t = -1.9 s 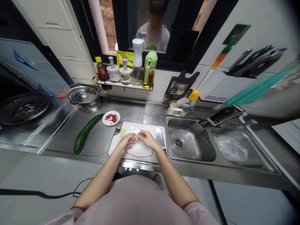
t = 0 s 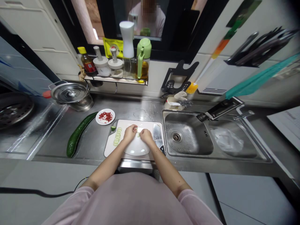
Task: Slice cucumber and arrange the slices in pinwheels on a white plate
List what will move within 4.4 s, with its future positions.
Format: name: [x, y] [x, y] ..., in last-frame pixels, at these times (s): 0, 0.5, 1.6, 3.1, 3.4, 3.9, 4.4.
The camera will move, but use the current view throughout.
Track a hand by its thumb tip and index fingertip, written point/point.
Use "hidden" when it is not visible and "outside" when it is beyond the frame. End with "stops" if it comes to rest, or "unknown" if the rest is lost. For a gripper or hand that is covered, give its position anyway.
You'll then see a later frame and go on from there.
left hand: [136, 130]/[138, 127] [136, 131]/[136, 129] [136, 130]/[136, 128] [114, 142]/[113, 139] [112, 145]/[111, 142] [115, 144]/[113, 144] [118, 140]/[117, 139]
right hand: [141, 133]/[140, 134] [139, 135]/[139, 134] [139, 135]/[139, 134] [146, 139]/[144, 137] [145, 141]/[144, 139] [145, 144]/[143, 142] [141, 143]/[139, 140]

